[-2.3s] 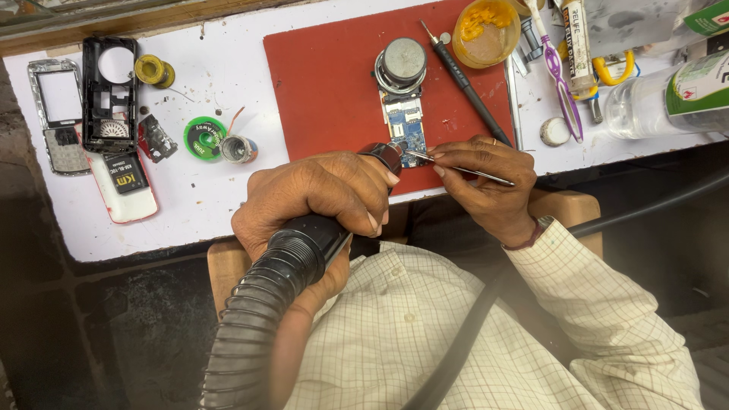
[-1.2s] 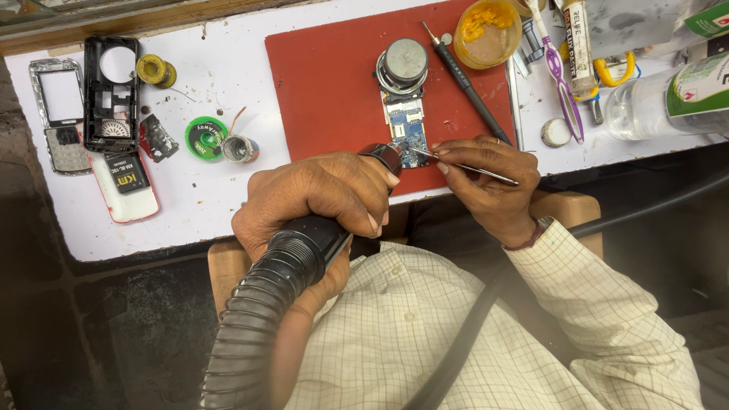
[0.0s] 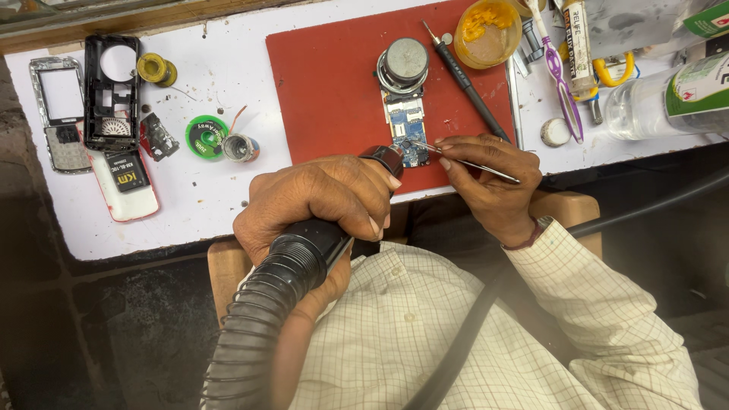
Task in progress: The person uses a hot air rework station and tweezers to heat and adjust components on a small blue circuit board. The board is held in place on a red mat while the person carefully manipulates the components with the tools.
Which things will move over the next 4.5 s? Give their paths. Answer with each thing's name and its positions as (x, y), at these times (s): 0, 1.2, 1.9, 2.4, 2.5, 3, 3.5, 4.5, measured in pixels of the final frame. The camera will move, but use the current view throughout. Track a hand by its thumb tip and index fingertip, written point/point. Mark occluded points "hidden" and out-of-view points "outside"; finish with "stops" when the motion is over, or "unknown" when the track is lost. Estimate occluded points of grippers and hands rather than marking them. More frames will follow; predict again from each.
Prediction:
black hot air gun with ribbed hose: (333, 216) (324, 231) (324, 232) (326, 236) (326, 236) (323, 245) stops
left hand: (385, 199)/(361, 224) (358, 225)/(357, 236) (368, 226)/(357, 238) (364, 234)/(360, 240) (342, 255)/(362, 245) (330, 283)/(360, 253) (339, 278)/(362, 251) (333, 258)/(362, 250)

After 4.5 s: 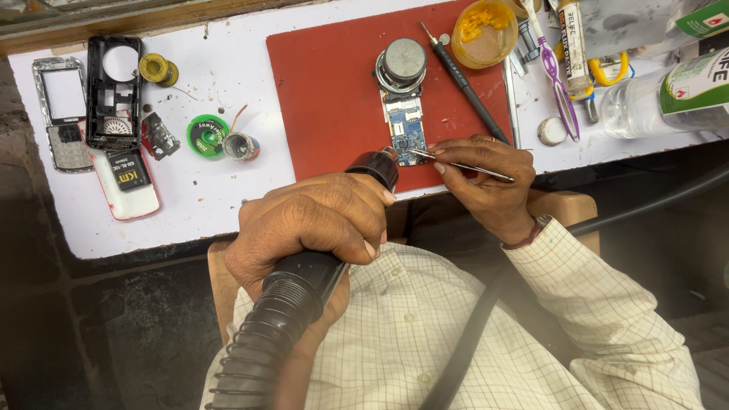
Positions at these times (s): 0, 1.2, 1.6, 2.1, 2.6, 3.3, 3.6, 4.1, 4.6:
black hot air gun with ribbed hose: (323, 244) (322, 244) (321, 246) (322, 245) (322, 245) (322, 241) (312, 234) (321, 231) (313, 237)
metal tweezers: (460, 165) (462, 166) (465, 166) (462, 165) (462, 165) (525, 162) (663, 236) (551, 231) (477, 227)
left hand: (332, 258)/(360, 249) (328, 266)/(360, 251) (339, 261)/(361, 252) (321, 273)/(359, 252) (327, 260)/(357, 251) (367, 233)/(352, 246) (374, 212)/(341, 240) (393, 208)/(354, 217) (370, 224)/(336, 223)
right hand: (440, 161)/(440, 151) (441, 163)/(441, 153) (442, 161)/(442, 152) (441, 163)/(440, 151) (442, 162)/(441, 151) (493, 157)/(500, 153) (638, 245)/(657, 229) (580, 326)/(570, 318) (457, 218)/(468, 207)

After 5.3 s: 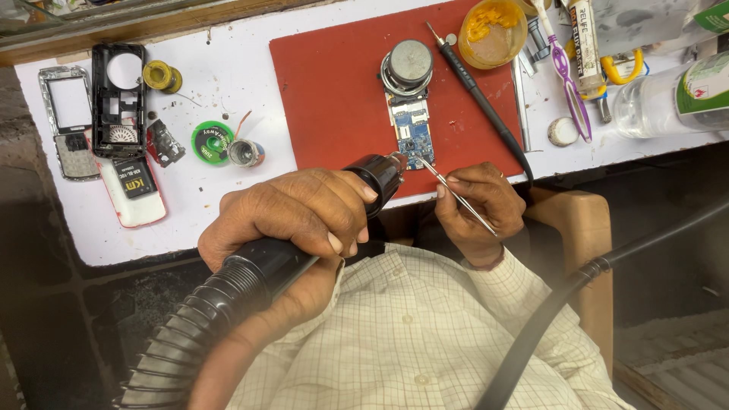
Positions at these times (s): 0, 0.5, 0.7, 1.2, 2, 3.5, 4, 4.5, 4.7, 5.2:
black hot air gun with ribbed hose: (300, 239) (301, 240) (301, 240) (301, 241) (301, 242) (302, 243) (302, 241) (306, 234) (315, 229) (313, 232)
left hand: (359, 218)/(327, 234) (359, 219)/(327, 233) (356, 218)/(326, 233) (346, 224)/(324, 232) (352, 223)/(325, 232) (352, 220)/(326, 233) (356, 217)/(326, 233) (364, 217)/(328, 224) (347, 244)/(332, 221) (350, 241)/(336, 221)

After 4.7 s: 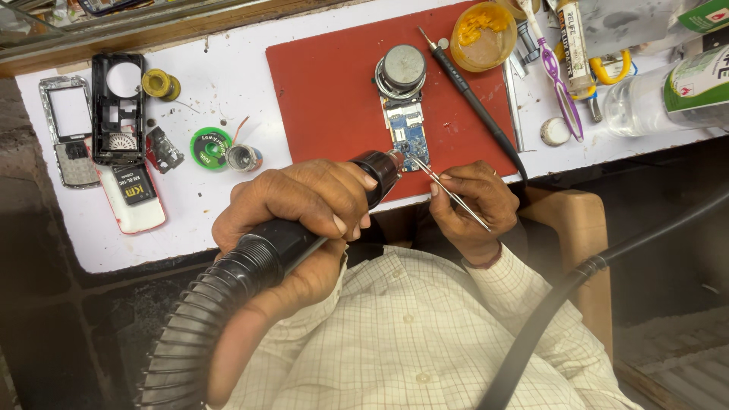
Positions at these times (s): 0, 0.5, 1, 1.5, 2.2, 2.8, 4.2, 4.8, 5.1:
left hand: (341, 237)/(327, 216) (344, 233)/(331, 217) (362, 217)/(326, 226) (367, 216)/(340, 217) (270, 301)/(328, 213) (296, 274)/(331, 220) (312, 264)/(338, 211) (333, 251)/(341, 210) (286, 292)/(335, 213)

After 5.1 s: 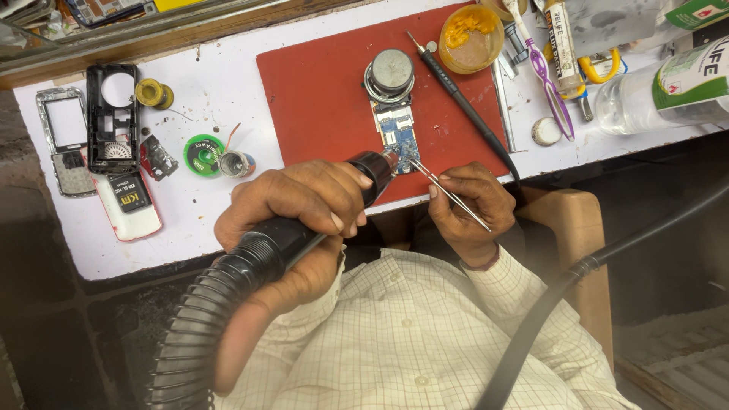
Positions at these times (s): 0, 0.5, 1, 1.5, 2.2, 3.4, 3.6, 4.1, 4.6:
black hot air gun with ribbed hose: (310, 220) (312, 220) (311, 223) (310, 220) (298, 219) (299, 225) (298, 226) (289, 241) (293, 240)
left hand: (275, 289)/(327, 214) (255, 311)/(325, 216) (304, 261)/(333, 206) (252, 313)/(321, 216) (237, 321)/(315, 214) (230, 332)/(312, 222) (235, 322)/(312, 221) (326, 248)/(315, 221) (295, 273)/(315, 230)

